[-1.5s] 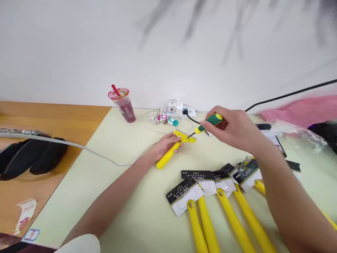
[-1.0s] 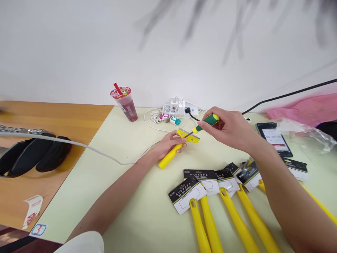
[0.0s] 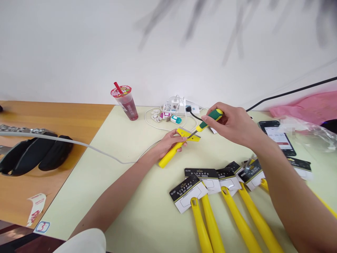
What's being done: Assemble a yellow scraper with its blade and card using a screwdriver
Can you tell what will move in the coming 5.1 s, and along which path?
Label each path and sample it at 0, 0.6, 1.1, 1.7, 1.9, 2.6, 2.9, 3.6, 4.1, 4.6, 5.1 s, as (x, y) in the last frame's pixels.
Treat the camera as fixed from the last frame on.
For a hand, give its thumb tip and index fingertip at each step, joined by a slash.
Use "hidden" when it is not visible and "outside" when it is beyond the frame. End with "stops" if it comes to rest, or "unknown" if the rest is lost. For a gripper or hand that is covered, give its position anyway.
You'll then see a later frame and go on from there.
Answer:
green and yellow screwdriver: (206, 122) (210, 121) (207, 121) (207, 121) (207, 121) (206, 122) (207, 121) (207, 121) (207, 121) (207, 121) (221, 116)
right hand: (199, 117)/(209, 120) (202, 113)/(213, 118) (201, 114)/(211, 119) (203, 112)/(211, 118) (203, 112)/(212, 118) (202, 110)/(214, 119) (201, 110)/(214, 120) (202, 110)/(215, 119) (203, 110)/(215, 119) (202, 111)/(214, 120) (212, 109)/(224, 114)

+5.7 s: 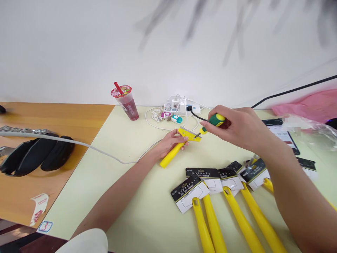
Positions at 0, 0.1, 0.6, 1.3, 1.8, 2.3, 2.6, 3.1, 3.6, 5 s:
green and yellow screwdriver: (211, 124) (211, 125) (209, 126) (205, 127) (203, 130) (202, 130) (205, 131) (206, 131) (206, 130) (204, 128)
right hand: (200, 123)/(209, 124) (200, 123)/(209, 123) (201, 125)/(207, 125) (198, 131)/(196, 122) (205, 132)/(197, 129) (200, 133)/(193, 127) (198, 132)/(199, 130) (203, 133)/(199, 129) (204, 134)/(198, 129) (202, 132)/(195, 126)

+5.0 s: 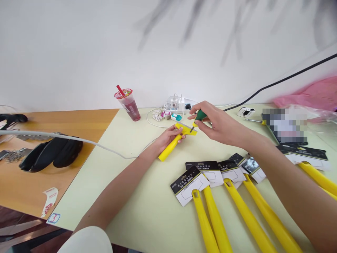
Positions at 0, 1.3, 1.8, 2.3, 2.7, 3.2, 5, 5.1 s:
yellow scraper with blade: (176, 141) (177, 138) (178, 139) (176, 139) (176, 138) (199, 109) (227, 78) (226, 78)
green and yellow screwdriver: (198, 119) (197, 117) (199, 117) (198, 118) (200, 116) hidden hidden (231, 112)
black and white packaging card: (230, 115) (230, 115) (230, 115) (230, 115) (230, 115) (230, 115) hidden (220, 111)
left hand: (185, 130)/(181, 128) (185, 129)/(183, 127) (185, 129)/(182, 128) (185, 130)/(182, 127) (187, 128)/(182, 122) (227, 80)/(195, 88) (245, 73)/(215, 72) (243, 74)/(214, 74)

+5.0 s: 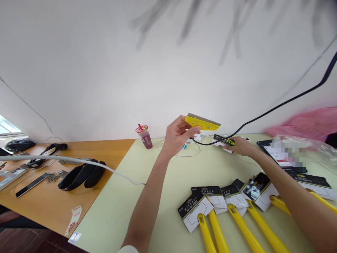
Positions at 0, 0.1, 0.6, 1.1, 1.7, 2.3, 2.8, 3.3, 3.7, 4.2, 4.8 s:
yellow scraper with blade: (200, 127) (200, 127) (186, 135) (197, 146) (188, 132) (196, 137) (183, 127) (159, 117) (181, 123) (184, 127) (205, 140)
green and yellow screwdriver: hidden (229, 142) (239, 143) (233, 145) (243, 129) (245, 124) (255, 123) (232, 142) (230, 141) (230, 137) (230, 143)
black and white packaging card: hidden (221, 141) (218, 128) (210, 132) (204, 115) (211, 115) (215, 118) (202, 140) (198, 141) (195, 137) (196, 128)
left hand: (204, 127)/(196, 123) (204, 127)/(196, 124) (195, 123)/(192, 128) (209, 138)/(207, 137) (194, 122)/(192, 122) (202, 124)/(197, 126) (182, 116)/(179, 115) (150, 110)/(149, 103) (178, 114)/(173, 107) (179, 117)/(176, 114) (196, 134)/(196, 131)

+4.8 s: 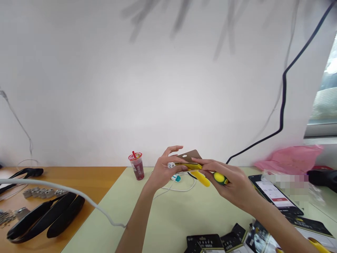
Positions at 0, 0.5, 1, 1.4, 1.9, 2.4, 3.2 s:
yellow scraper with blade: (197, 174) (193, 159) (194, 181) (198, 188) (194, 190) (174, 238) outside
green and yellow screwdriver: (220, 179) (227, 181) (223, 175) (226, 179) (229, 183) (226, 170) outside
black and white packaging card: (189, 160) (192, 170) (188, 163) (190, 163) (188, 164) (172, 202) outside
left hand: (188, 166)/(188, 164) (185, 164)/(191, 163) (190, 163)/(189, 164) (195, 168)/(188, 150) (192, 165)/(186, 156) (173, 191)/(172, 188) outside
right hand: (205, 170)/(201, 173) (211, 168)/(207, 174) (198, 166)/(202, 158) (198, 165)/(205, 168) (197, 171)/(210, 176) (217, 169)/(219, 167) outside

